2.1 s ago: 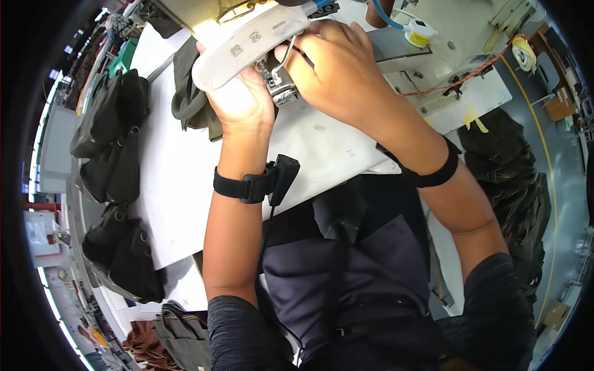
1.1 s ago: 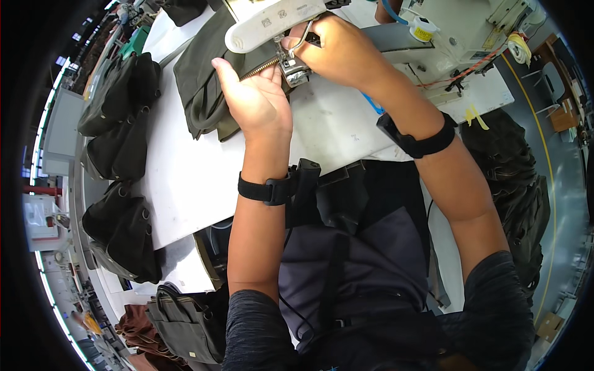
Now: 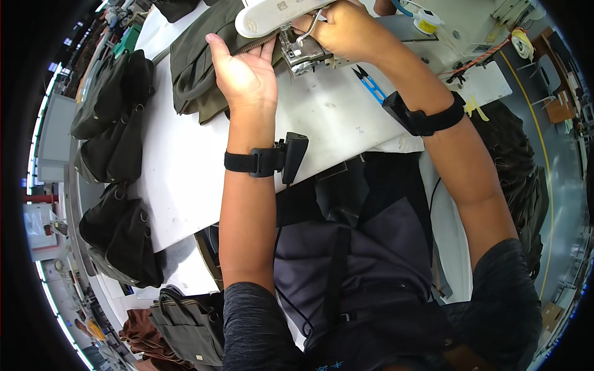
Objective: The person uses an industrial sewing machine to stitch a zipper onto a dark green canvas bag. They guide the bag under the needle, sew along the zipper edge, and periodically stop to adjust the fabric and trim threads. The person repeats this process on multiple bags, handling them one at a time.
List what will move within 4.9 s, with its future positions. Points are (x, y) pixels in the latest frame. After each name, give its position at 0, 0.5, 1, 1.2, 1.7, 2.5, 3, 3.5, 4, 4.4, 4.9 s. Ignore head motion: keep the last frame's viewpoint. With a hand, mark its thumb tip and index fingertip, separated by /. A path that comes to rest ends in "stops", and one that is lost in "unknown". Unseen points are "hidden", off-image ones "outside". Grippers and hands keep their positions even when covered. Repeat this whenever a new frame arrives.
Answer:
dark green canvas bag with zipper: (200, 60) (202, 70) (204, 78) (201, 78) (217, 80) (212, 79) (219, 69) (216, 70) (215, 73) (212, 76) (216, 79)
left hand: (205, 34)/(233, 18) (211, 51)/(240, 38) (258, 42)/(262, 46) (256, 45)/(265, 58) (267, 54)/(280, 74) (252, 56)/(270, 49) (256, 50)/(279, 33) (274, 54)/(284, 51) (276, 64)/(275, 51) (278, 65)/(286, 65) (281, 69)/(287, 63)
right hand: (295, 15)/(285, 5) (295, 36)/(300, 27) (293, 35)/(303, 34) (291, 35)/(301, 35) (302, 43)/(317, 43) (320, 45)/(325, 41) (299, 37)/(300, 36) (298, 27)/(313, 19) (306, 32)/(318, 17) stops

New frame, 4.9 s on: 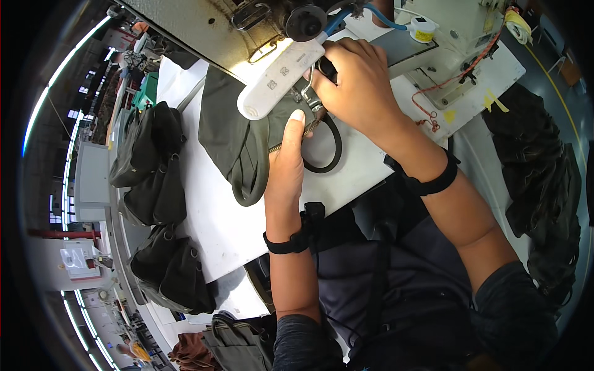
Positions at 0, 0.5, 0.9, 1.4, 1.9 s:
dark green canvas bag with zipper: (239, 133) (249, 131) (249, 136) (230, 125) (226, 113)
left hand: (296, 114)/(302, 105) (302, 117)/(304, 105) (327, 146)/(325, 140) (290, 147)/(296, 114) (287, 115)/(289, 116)
right hand: (312, 72)/(315, 52) (338, 95)/(337, 85) (314, 111)/(322, 116) (295, 138)/(301, 137) (309, 156)/(317, 153)

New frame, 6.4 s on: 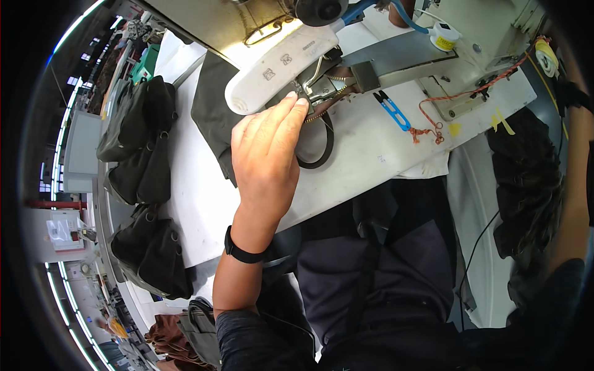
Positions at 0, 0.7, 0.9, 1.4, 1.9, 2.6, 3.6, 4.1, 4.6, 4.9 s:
dark green canvas bag with zipper: (221, 116) (229, 115) (230, 117) (228, 117) (231, 115) (224, 114) (224, 109) (222, 113) (220, 104) (220, 104)
left hand: (286, 130)/(302, 104) (288, 126)/(300, 101) (287, 126)/(302, 100) (287, 125)/(303, 102) (285, 127)/(301, 100) (293, 124)/(303, 106) (294, 111)/(299, 102) stops

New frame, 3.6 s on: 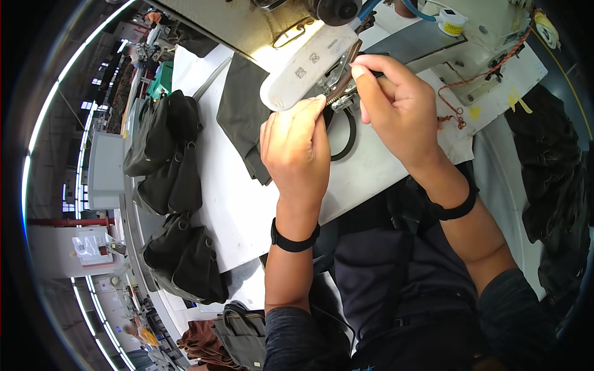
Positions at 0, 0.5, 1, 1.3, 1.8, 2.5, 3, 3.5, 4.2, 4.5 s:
dark green canvas bag with zipper: (249, 116) (247, 119) (244, 112) (244, 111) (240, 120) (245, 120) (242, 108) (295, 182) (330, 196) (330, 202)
left hand: (316, 111)/(321, 102) (315, 110)/(318, 102) (313, 111)/(320, 101) (315, 110)/(318, 100) (316, 107)/(320, 98) (314, 107)/(319, 100) (301, 101)/(305, 89) (302, 104)/(295, 97) (312, 109)/(303, 96) (308, 105)/(306, 106)
right hand: (357, 75)/(353, 68) (335, 61)/(339, 88) (337, 77)/(338, 86) (337, 78)/(337, 86) (332, 74)/(337, 88) (334, 75)/(339, 89) (335, 76)/(340, 90) (335, 76)/(334, 86) (383, 102)/(369, 104) (362, 132)/(346, 130)

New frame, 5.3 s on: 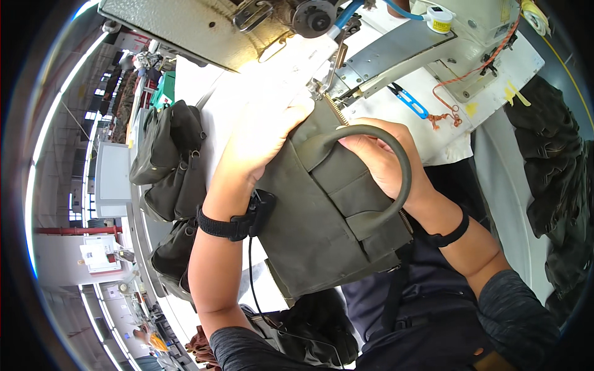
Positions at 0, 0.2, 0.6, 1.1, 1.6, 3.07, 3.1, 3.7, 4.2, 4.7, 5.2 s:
dark green canvas bag with zipper: (325, 204) (322, 206) (322, 194) (327, 181) (338, 198) (317, 186) (314, 182) (319, 192) (309, 173) (311, 160) (292, 157)
left hand: (304, 106)/(307, 107) (304, 108)/(308, 107) (289, 92)/(295, 79) (300, 78)/(303, 76) (309, 167)/(289, 152) (364, 234)/(371, 216) (367, 229)/(375, 208) (273, 217)/(269, 203) (390, 228)/(361, 184) (386, 220)/(363, 175) (367, 188)/(345, 147)
right hand: (342, 137)/(336, 139) (352, 156)/(354, 168) (347, 144)/(356, 162) (360, 131)/(357, 137) (392, 184)/(395, 192) (368, 204)/(375, 222) (370, 203)/(376, 221) (369, 204)/(381, 229) (383, 205)/(395, 234) (379, 200)/(395, 227) (366, 166)/(382, 197)

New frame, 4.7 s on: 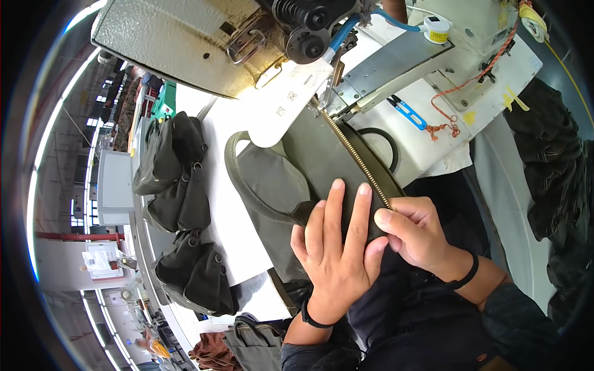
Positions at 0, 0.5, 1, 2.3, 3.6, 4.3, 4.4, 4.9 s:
dark green canvas bag with zipper: (311, 176) (293, 173) (276, 178) (262, 147) (249, 145) (246, 144) (244, 145) (241, 147)
left hand: (385, 234)/(362, 190) (366, 203)/(345, 163) (361, 193)/(339, 153) (339, 153)/(320, 129) (313, 139)/(317, 128) (309, 130)/(310, 121) stops
right hand: (379, 214)/(394, 240) (365, 182)/(381, 211) (359, 170)/(378, 200) (337, 114)/(335, 135) (330, 120)/(325, 131) (337, 107)/(333, 119) (333, 96)/(331, 109) (326, 99)/(327, 107)

